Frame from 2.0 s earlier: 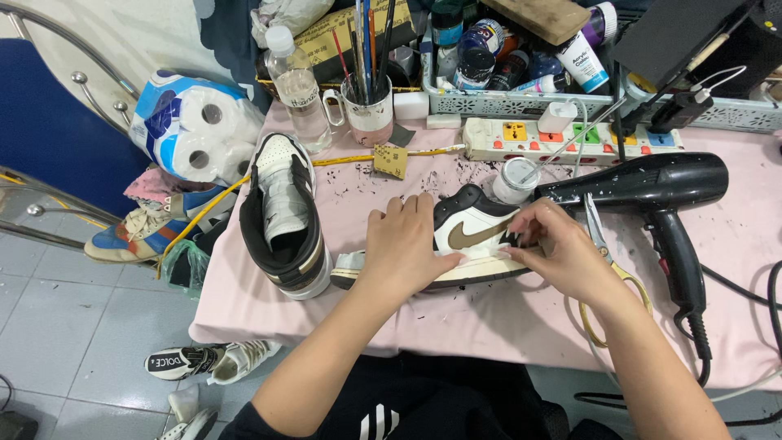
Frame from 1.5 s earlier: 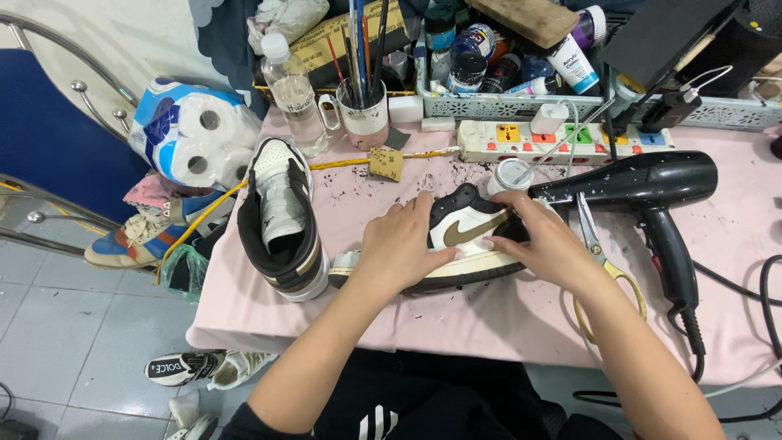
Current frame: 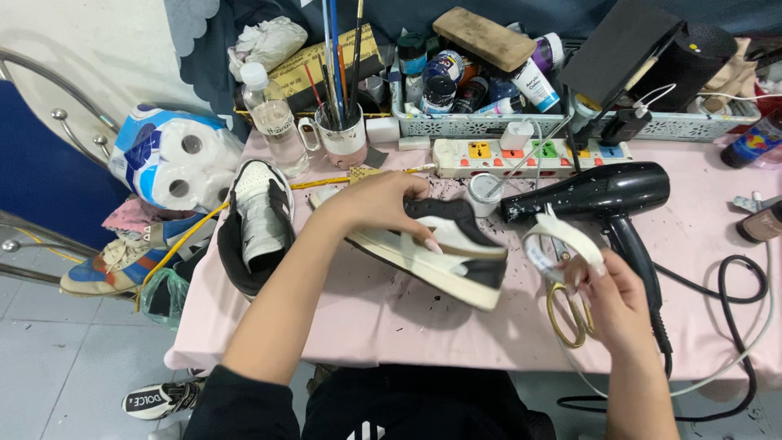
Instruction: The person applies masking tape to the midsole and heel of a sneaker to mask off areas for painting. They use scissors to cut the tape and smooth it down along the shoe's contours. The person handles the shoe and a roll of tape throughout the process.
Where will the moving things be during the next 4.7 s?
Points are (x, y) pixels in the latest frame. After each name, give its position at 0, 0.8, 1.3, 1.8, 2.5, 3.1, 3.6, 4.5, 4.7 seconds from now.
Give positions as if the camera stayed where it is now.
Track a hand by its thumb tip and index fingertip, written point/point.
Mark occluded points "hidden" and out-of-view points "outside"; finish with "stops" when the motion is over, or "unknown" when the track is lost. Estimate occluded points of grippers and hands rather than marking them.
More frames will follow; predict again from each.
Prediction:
white and black low-top sneaker with brown swoosh and cream sole: (418, 242) (407, 221) stops
roll of masking tape: (563, 248) (529, 266) (556, 245) (578, 275) (626, 283) (557, 273) (557, 274) (553, 283) (547, 279)
left hand: (426, 245)/(402, 213) (511, 239)/(489, 243) (556, 205)/(532, 208) (635, 222)/(605, 215) (561, 237)/(538, 238) (458, 231)/(442, 231) (454, 231)/(444, 228) (456, 233)/(446, 229) (449, 241)/(439, 240)
right hand: (594, 267)/(574, 265) (535, 283)/(534, 284) (580, 256)/(617, 248) (551, 280)/(543, 304) (601, 253)/(584, 241) (509, 246)/(515, 248) (510, 247)/(519, 251) (500, 252)/(519, 253) (498, 257)/(508, 261)

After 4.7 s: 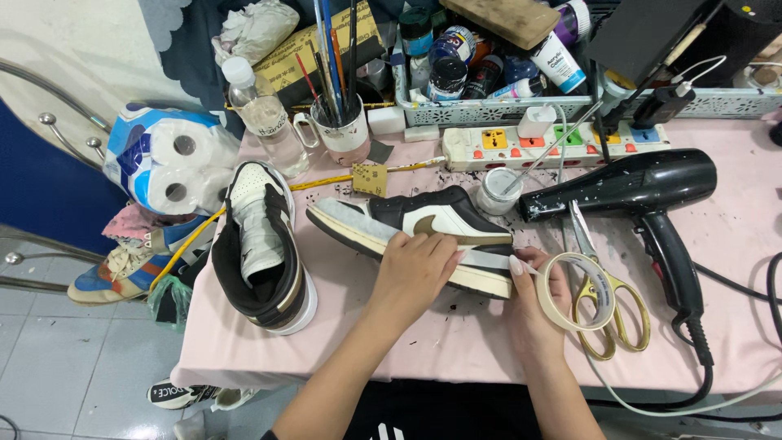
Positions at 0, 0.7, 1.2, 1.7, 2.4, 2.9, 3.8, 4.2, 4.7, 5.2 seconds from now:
white and black low-top sneaker with brown swoosh and cream sole: (415, 236) (412, 242) (413, 244) (412, 246) (413, 248) (411, 249) (406, 258) (410, 266) (413, 254) (423, 262)
roll of masking tape: (575, 292) (587, 310) (587, 310) (589, 308) (587, 305) (592, 308) (583, 305) (605, 315) (666, 333) (659, 317)
left hand: (461, 255)/(449, 254) (463, 267)/(447, 265) (462, 271)/(447, 269) (449, 272)/(443, 259) (459, 271)/(440, 212) (457, 273)/(451, 211) (473, 329)/(485, 248) (455, 294)/(488, 266) (482, 281)/(508, 281) (470, 299)/(483, 296)
right hand: (518, 266)/(529, 270) (519, 282)/(536, 280) (520, 282)/(538, 279) (521, 282)/(539, 277) (517, 281)/(537, 276) (522, 284)/(542, 280) (512, 284)/(534, 273) (526, 301)/(540, 279) (542, 283)/(589, 275) (536, 276)/(582, 259)

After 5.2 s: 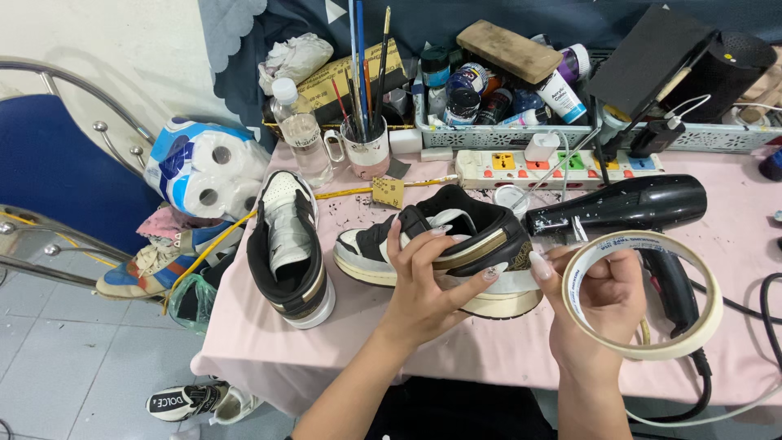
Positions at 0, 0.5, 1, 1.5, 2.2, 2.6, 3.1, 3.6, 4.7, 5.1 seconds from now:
white and black low-top sneaker with brown swoosh and cream sole: (440, 251) (446, 255) (452, 257) (469, 264) (432, 253) (383, 281) (369, 293) (376, 291) (375, 291) (412, 266)
roll of masking tape: (643, 295) (637, 309) (650, 272) (658, 267) (570, 263) (502, 261) (496, 268) (528, 288) (472, 274) (509, 261)
left hand: (479, 289)/(493, 278) (489, 294)/(495, 298) (499, 300)/(496, 302) (498, 316)/(483, 322) (456, 290)/(434, 286) (429, 334)/(390, 300) (411, 355)/(362, 333) (417, 349)/(373, 330) (414, 357)/(403, 333) (448, 333)/(451, 292)
right hand: (539, 263)/(578, 247) (526, 277)/(575, 252) (559, 284)/(614, 208) (568, 276)/(657, 225) (484, 267)/(599, 226) (429, 302)/(492, 236) (417, 308)/(504, 244) (438, 317)/(529, 268) (458, 308)/(472, 222) (517, 285)/(578, 222)

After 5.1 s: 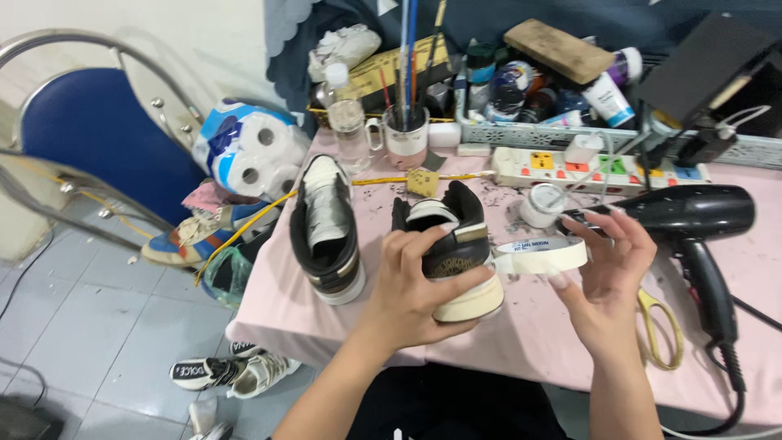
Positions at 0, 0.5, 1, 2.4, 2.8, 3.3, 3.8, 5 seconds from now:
white and black low-top sneaker with brown swoosh and cream sole: (447, 249) (509, 217) (521, 205) (512, 209) (497, 231) (490, 253) (484, 262) (483, 260)
roll of masking tape: (539, 255) (583, 252) (585, 226) (552, 249) stops
gold-handled scissors: (648, 306) (626, 287) (674, 314) (598, 299) (556, 288) (578, 306) stops
left hand: (477, 317)/(485, 275) (540, 282)/(560, 232) (545, 267)/(565, 209) (533, 273)/(557, 220) (523, 298)/(546, 249) (524, 327)/(531, 266) (516, 342)/(528, 301) (450, 296)/(430, 236)
right hand: (549, 276)/(617, 217) (619, 329)/(654, 319) (649, 362)/(651, 351) (620, 317)/(597, 350) (559, 315)/(579, 309) (549, 329)/(550, 279) (547, 307)/(543, 267) (519, 348)/(546, 265)

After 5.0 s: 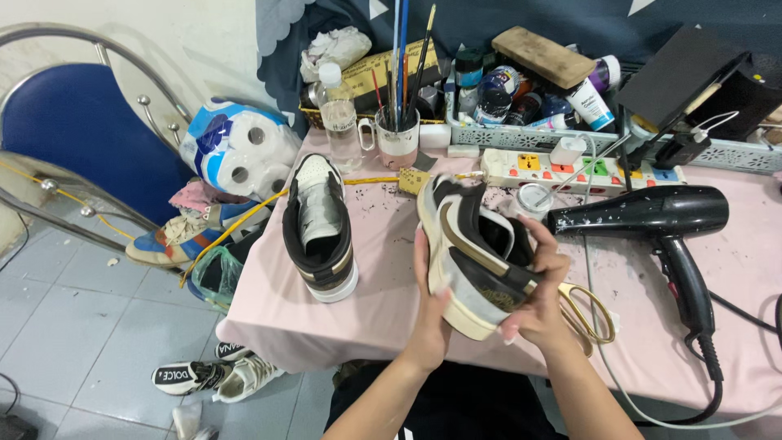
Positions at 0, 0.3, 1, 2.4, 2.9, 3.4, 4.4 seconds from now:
white and black low-top sneaker with brown swoosh and cream sole: (474, 254) (470, 229) (452, 188) (476, 191) (465, 190) stops
left hand: (443, 287)/(422, 232) (414, 270)/(420, 232) (440, 285)/(414, 243) (431, 263)/(407, 212) (438, 252)/(403, 213) (447, 255)/(412, 214) (445, 253)/(413, 214)
right hand: (508, 338)/(534, 260) (461, 351)/(511, 290) (461, 291)/(484, 248) (466, 280)/(480, 259) (490, 261)/(556, 233) (471, 262)/(532, 182) (472, 241)/(498, 197)

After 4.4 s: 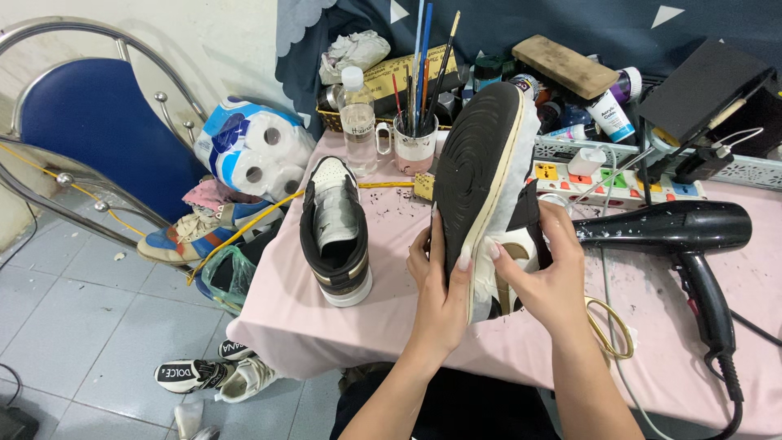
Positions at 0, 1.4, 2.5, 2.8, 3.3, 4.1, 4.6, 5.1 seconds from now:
white and black low-top sneaker with brown swoosh and cream sole: (489, 202) (486, 236) (458, 283) (461, 284) (502, 238) (511, 221) (508, 223) (502, 223)
left hand: (467, 258)/(433, 217) (439, 262)/(440, 241) (442, 274)/(511, 315) (435, 268)/(508, 308) (393, 248)/(428, 241) (461, 267)/(402, 216) (453, 290)/(415, 217) (441, 285)/(417, 222)
right hand: (495, 247)/(523, 203) (498, 285)/(519, 223) (544, 234)/(530, 192) (540, 253)/(530, 194) (597, 212)/(570, 180) (597, 209)/(602, 185) (599, 194)/(583, 176) (592, 189)/(555, 177)

